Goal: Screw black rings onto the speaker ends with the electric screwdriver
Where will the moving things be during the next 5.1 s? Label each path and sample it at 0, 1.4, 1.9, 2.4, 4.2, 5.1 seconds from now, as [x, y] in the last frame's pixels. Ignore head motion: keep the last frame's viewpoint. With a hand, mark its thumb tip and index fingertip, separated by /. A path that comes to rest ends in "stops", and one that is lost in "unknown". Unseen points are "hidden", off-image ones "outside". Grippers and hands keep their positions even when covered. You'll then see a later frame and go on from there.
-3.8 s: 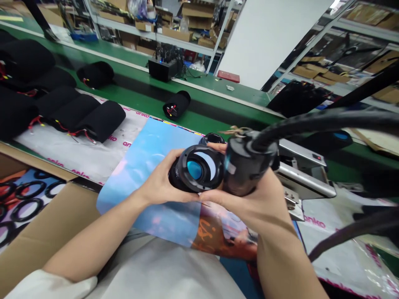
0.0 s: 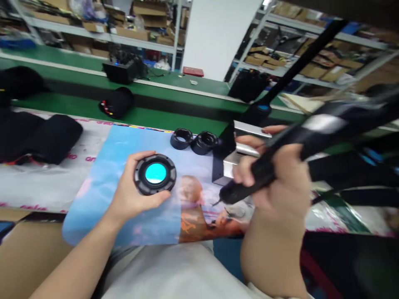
black electric screwdriver: [299, 145] outside [348, 117] outside outside hidden
black cylindrical speaker with blue end: [155, 175] [227, 187] stops
black plastic ring: [155, 174] [227, 185] stops
left hand: [171, 191]/[152, 155] [239, 212]/[233, 169] [240, 215]/[233, 171] [238, 212]/[229, 167] [244, 217]/[228, 168] [235, 220]/[227, 172]

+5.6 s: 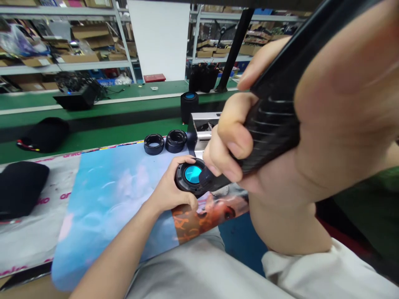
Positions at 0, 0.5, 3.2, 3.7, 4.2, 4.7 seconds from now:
black electric screwdriver: [309, 100] hidden hidden hidden [277, 99] [175, 149]
black cylindrical speaker with blue end: [192, 177] [194, 178] [102, 128] [97, 127] stops
black cylindrical speaker with blue end: [190, 107] [190, 107] [190, 107] [179, 101] [136, 134] [129, 181]
left hand: [204, 212]/[192, 162] [207, 213]/[194, 164] [132, 110]/[126, 107] [172, 93]/[167, 92] [123, 153]/[95, 123] [145, 188]/[121, 164]

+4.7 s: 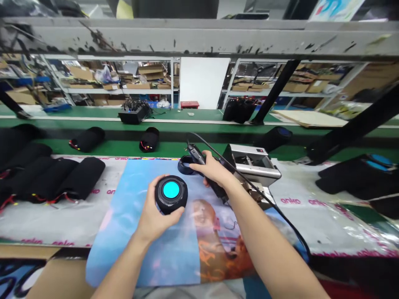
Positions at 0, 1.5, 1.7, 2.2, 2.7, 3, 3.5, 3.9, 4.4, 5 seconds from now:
black electric screwdriver: [209, 173] [235, 219] [236, 217] [270, 214] [208, 199] [236, 195] [233, 208] [230, 211] [223, 207] [221, 211]
black cylindrical speaker with blue end: [171, 194] hidden [193, 238] [184, 240] [190, 230] [192, 224] stops
black plastic ring: hidden [217, 195] [217, 195] [217, 195] [208, 192] [218, 189] [194, 213] [194, 220] stops
stack of black plastic rings: [203, 166] [203, 187] stops
right hand: [190, 164]/[202, 153] [213, 216]/[209, 207] [220, 209]/[216, 200] [238, 209]/[243, 196] [206, 207]/[208, 191] [213, 203]/[219, 183] [206, 244]/[202, 197] [204, 236]/[210, 199] [202, 240]/[205, 194] [201, 243]/[200, 205]

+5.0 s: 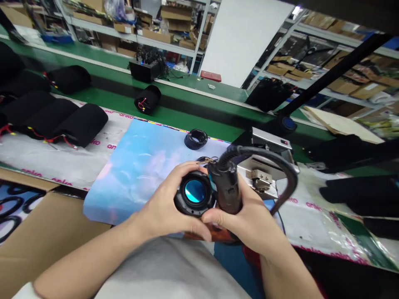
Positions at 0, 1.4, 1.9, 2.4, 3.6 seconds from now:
black electric screwdriver: [227, 189] hidden outside outside [389, 156]
black cylindrical speaker with blue end: [195, 194] [234, 198] stops
black plastic ring: [195, 192] [241, 197] stops
left hand: [217, 237]/[199, 167] [247, 217]/[241, 176] [248, 220]/[240, 178] [248, 217]/[244, 180] [249, 221]/[241, 177]

